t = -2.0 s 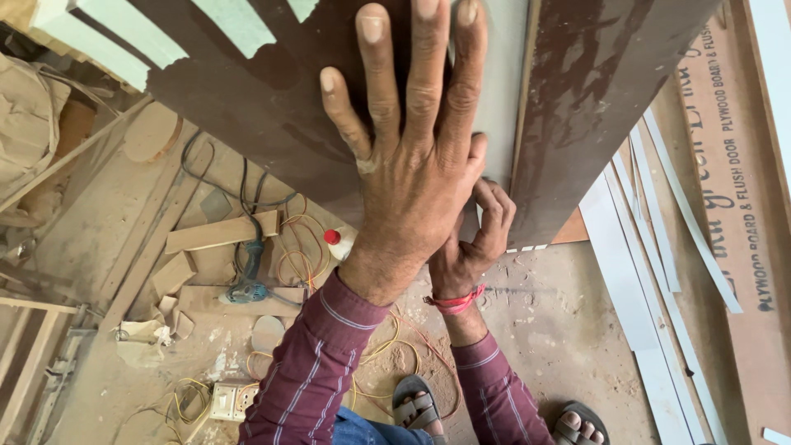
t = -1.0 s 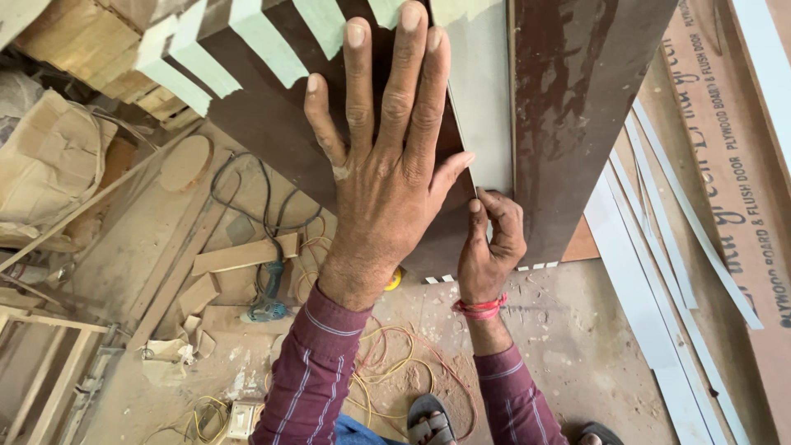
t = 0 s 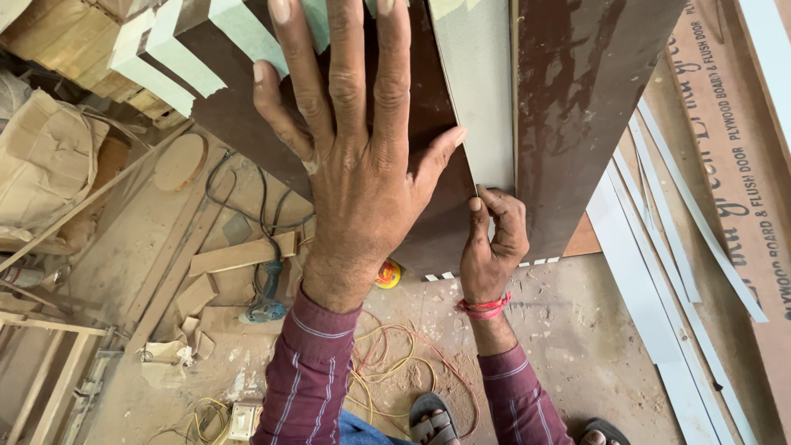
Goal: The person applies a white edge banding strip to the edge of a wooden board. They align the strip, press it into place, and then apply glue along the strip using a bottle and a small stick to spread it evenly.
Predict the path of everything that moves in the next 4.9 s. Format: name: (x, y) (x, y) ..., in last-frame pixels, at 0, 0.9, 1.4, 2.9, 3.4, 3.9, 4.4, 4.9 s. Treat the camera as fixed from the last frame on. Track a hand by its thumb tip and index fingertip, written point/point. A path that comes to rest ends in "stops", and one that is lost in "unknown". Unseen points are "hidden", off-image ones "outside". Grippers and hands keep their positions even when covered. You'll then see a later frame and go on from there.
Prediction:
white edge banding strip: (488, 121) (502, 119) (520, 113) (483, 109) (473, 99) (480, 105) (485, 107) (487, 105)
left hand: (455, 148)/(395, 27) (442, 183)/(421, 53) (337, 122)/(243, 28) (429, 15)/outside outside outside (450, 39)/outside (451, 39)/outside

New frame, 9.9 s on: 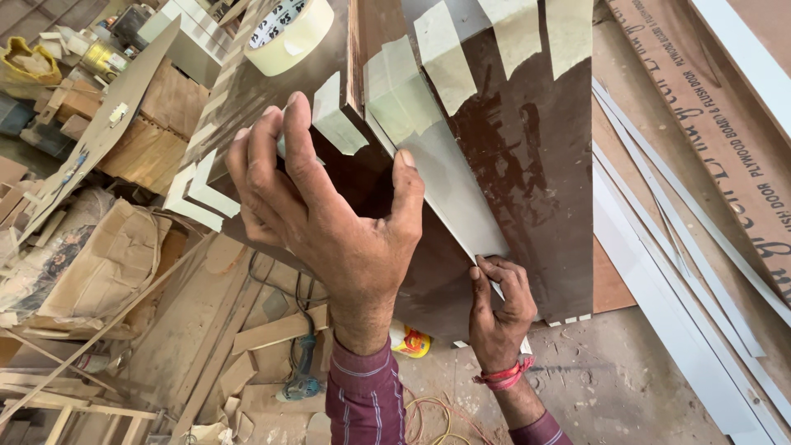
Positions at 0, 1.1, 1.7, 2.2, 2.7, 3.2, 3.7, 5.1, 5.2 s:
left hand: (402, 152)/(303, 112) (404, 152)/(301, 106) (403, 151)/(301, 105) (403, 151)/(301, 104) (403, 151)/(301, 105) (401, 153)/(303, 114) (397, 160)/(303, 115) (396, 163)/(301, 121) (395, 169)/(299, 126)

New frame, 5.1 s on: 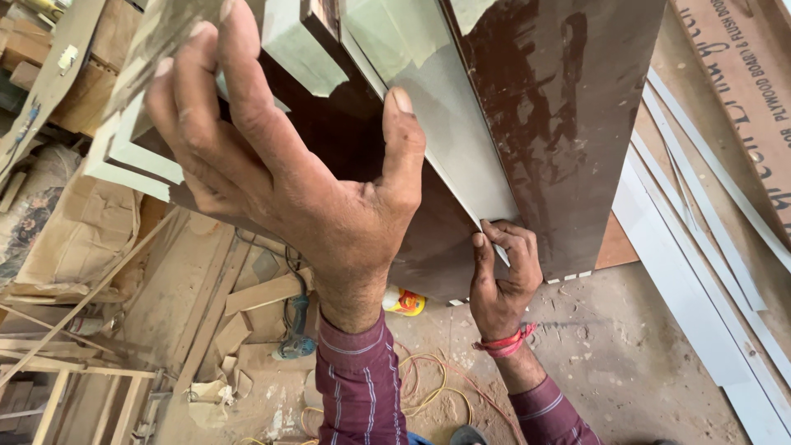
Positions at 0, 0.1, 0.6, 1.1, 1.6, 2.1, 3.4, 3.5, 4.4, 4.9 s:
left hand: (387, 108)/(248, 45) (385, 117)/(247, 54) (382, 125)/(233, 49) (388, 124)/(237, 57) (383, 116)/(245, 48) (390, 93)/(247, 30) (384, 70)/(255, 19) (386, 71)/(255, 17) (386, 74)/(255, 24) (374, 82)/(246, 39)

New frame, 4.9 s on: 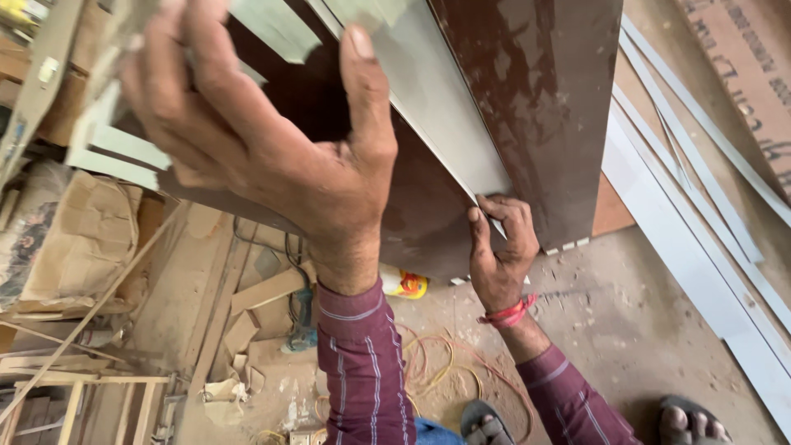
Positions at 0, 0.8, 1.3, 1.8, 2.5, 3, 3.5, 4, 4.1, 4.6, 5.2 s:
white edge banding strip: (441, 109) (444, 113) (444, 111) (446, 113) (447, 117) (450, 118) (454, 130) (456, 133) (456, 133) (459, 136) (473, 157)
left hand: (349, 48)/(214, 10) (344, 82)/(208, 23) (352, 70)/(208, 24) (348, 75)/(202, 18) (349, 68)/(212, 14) (344, 86)/(213, 35) (340, 102)/(234, 64) (329, 110)/(239, 81) (327, 111)/(240, 83) (318, 118)/(243, 95) (314, 133)/(258, 116)

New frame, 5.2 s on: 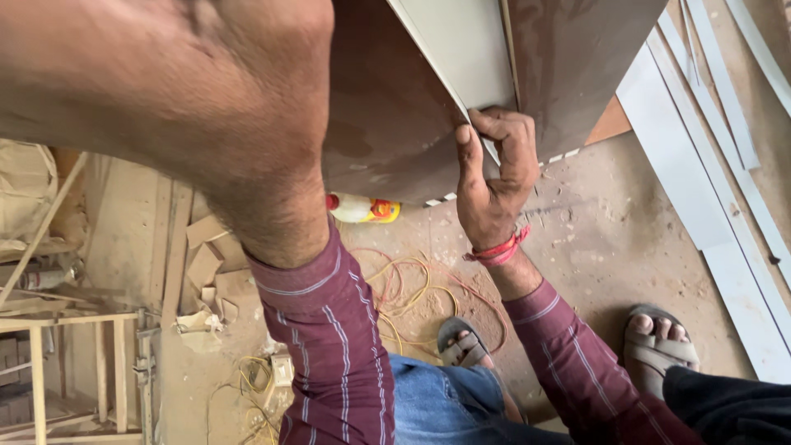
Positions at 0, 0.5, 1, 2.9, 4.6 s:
white edge banding strip: (465, 43) (469, 50) (469, 45) (339, 130) (275, 205)
right hand: (464, 127)/(474, 124) (462, 126)/(472, 125) (463, 128)/(473, 124) (493, 164)/(486, 174) (488, 172)/(501, 173)

